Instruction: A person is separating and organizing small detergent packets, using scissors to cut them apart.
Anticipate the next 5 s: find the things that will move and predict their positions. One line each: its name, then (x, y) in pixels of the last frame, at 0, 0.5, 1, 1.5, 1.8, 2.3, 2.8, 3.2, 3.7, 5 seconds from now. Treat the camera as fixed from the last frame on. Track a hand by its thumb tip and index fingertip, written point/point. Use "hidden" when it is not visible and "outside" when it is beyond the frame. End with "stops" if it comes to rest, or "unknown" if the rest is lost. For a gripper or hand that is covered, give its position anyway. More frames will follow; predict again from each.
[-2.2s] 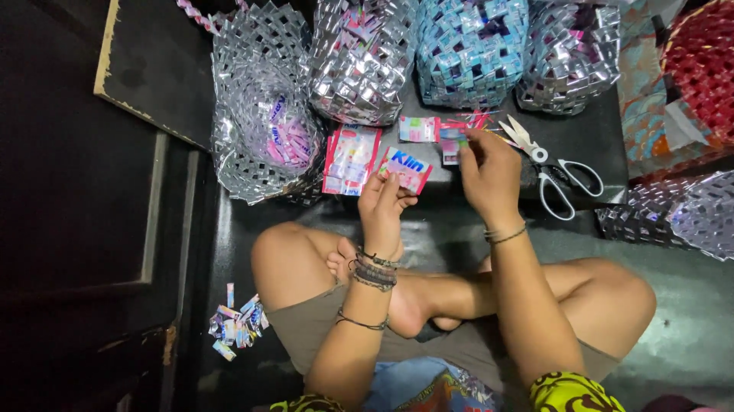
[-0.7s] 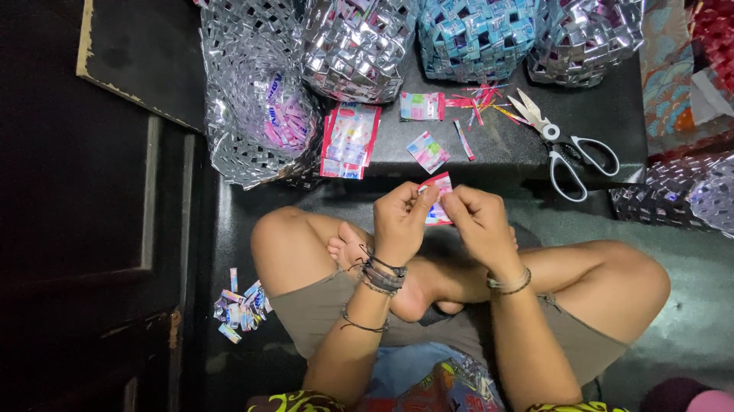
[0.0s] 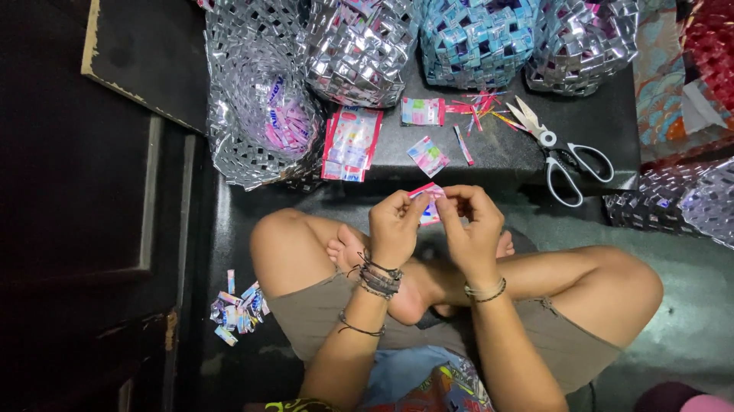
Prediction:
pink Klin detergent packet: (428, 204) (439, 205) (436, 196) (425, 196) (428, 199) (424, 207) (430, 224) (434, 226) (433, 225) (479, 168)
black and white scissors: (549, 143) (549, 143) (549, 143) (549, 143) (549, 142) (527, 191) (501, 236) (496, 235) (495, 236) (580, 159)
left hand: (426, 197)/(419, 218) (439, 200)/(425, 211) (441, 201)/(443, 213) (434, 195)/(441, 186) (438, 202)/(446, 191) (437, 209)/(439, 209) (444, 227)/(445, 228) (447, 231)/(447, 227) (446, 231)/(449, 223) (488, 169)/(492, 174)
right hand: (440, 198)/(442, 195) (436, 211)/(433, 214) (442, 208)/(435, 225) (544, 191)/(549, 173) (560, 182)/(574, 152) (539, 234)/(534, 189) (522, 291)/(499, 236) (516, 286)/(498, 237) (515, 279)/(497, 239) (567, 195)/(589, 164)

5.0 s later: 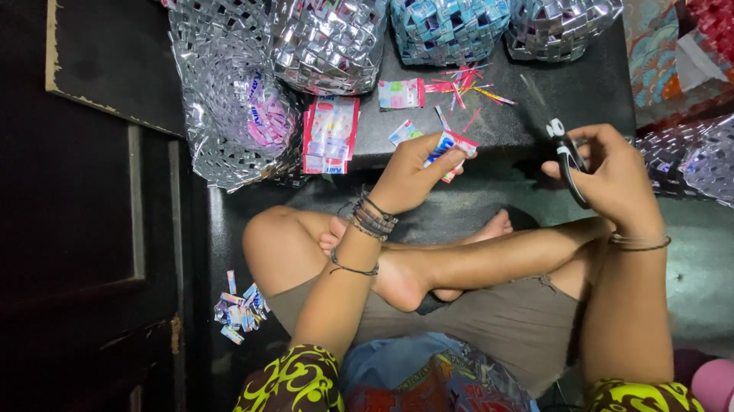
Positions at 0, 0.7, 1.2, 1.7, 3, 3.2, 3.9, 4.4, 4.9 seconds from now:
pink Klin detergent packet: (452, 153) (431, 177) (428, 200) (435, 204) (427, 194) (425, 195) (422, 209) stops
black and white scissors: (559, 135) (542, 121) (542, 121) (542, 121) (537, 121) (537, 126) (478, 221) stops
left hand: (460, 154)/(467, 159) (424, 182)/(448, 169) (420, 196)/(444, 204) (419, 195)/(440, 167) (431, 201)/(445, 192) (428, 203)/(443, 195) (428, 217)/(437, 218) stops
right hand: (550, 173)/(571, 140) (473, 188)/(469, 167) (450, 198)/(442, 190) (443, 217)/(446, 204) (555, 155)/(569, 114) (556, 161)/(568, 120) (508, 267)/(483, 219) (503, 263)/(477, 219) (504, 262)/(478, 220)

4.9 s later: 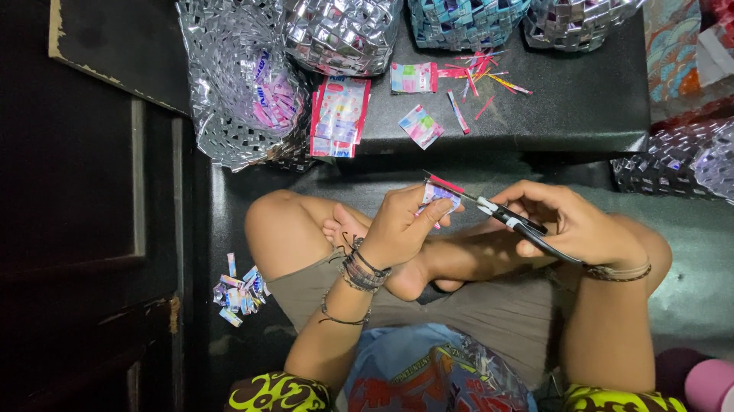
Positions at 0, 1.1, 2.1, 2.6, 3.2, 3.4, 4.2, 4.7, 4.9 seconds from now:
pink Klin detergent packet: (440, 198) (487, 135) (436, 160) (440, 189) (431, 203) (424, 196) (434, 185) (416, 179) (426, 192)
black and white scissors: (493, 209) (554, 151) (560, 115) stops
left hand: (447, 205)/(455, 205) (487, 142)/(499, 146) (427, 153)/(460, 129) (428, 181)/(455, 167) (431, 193)/(439, 195) (422, 187)/(432, 179) (422, 190)/(432, 182) (430, 174)/(435, 183) (437, 195)/(431, 211)
right hand: (520, 255)/(494, 210) (558, 191)/(559, 154) (466, 178)/(458, 166) (458, 188)/(454, 189) (441, 199)/(442, 199) (439, 194)/(441, 193) (443, 186)/(440, 188) (446, 199)/(434, 195) (451, 186)/(451, 178)

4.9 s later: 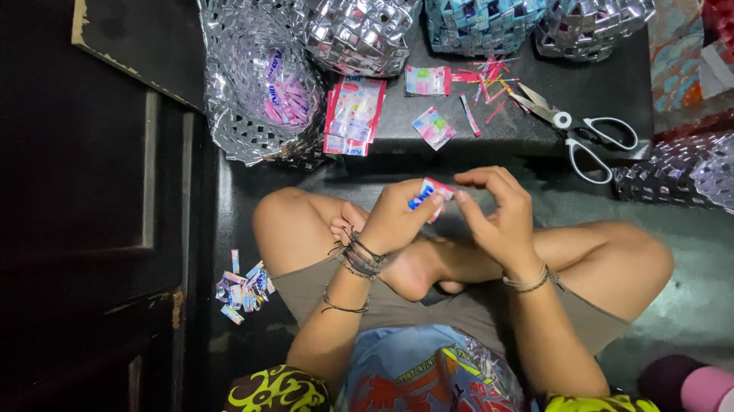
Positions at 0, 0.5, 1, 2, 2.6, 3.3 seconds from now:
pink Klin detergent packet: (431, 197) (442, 208) (447, 167) (432, 74) stops
left hand: (441, 200)/(435, 216) (446, 216)/(441, 211) (415, 169)/(406, 144) (398, 173)/(398, 168) (401, 171)/(400, 169) (354, 158)/(370, 158)
right hand: (456, 192)/(456, 184) (460, 202)/(469, 207) (473, 175)/(475, 179) (457, 80)/(467, 88) (449, 105)/(444, 95) (373, 106)/(384, 86)

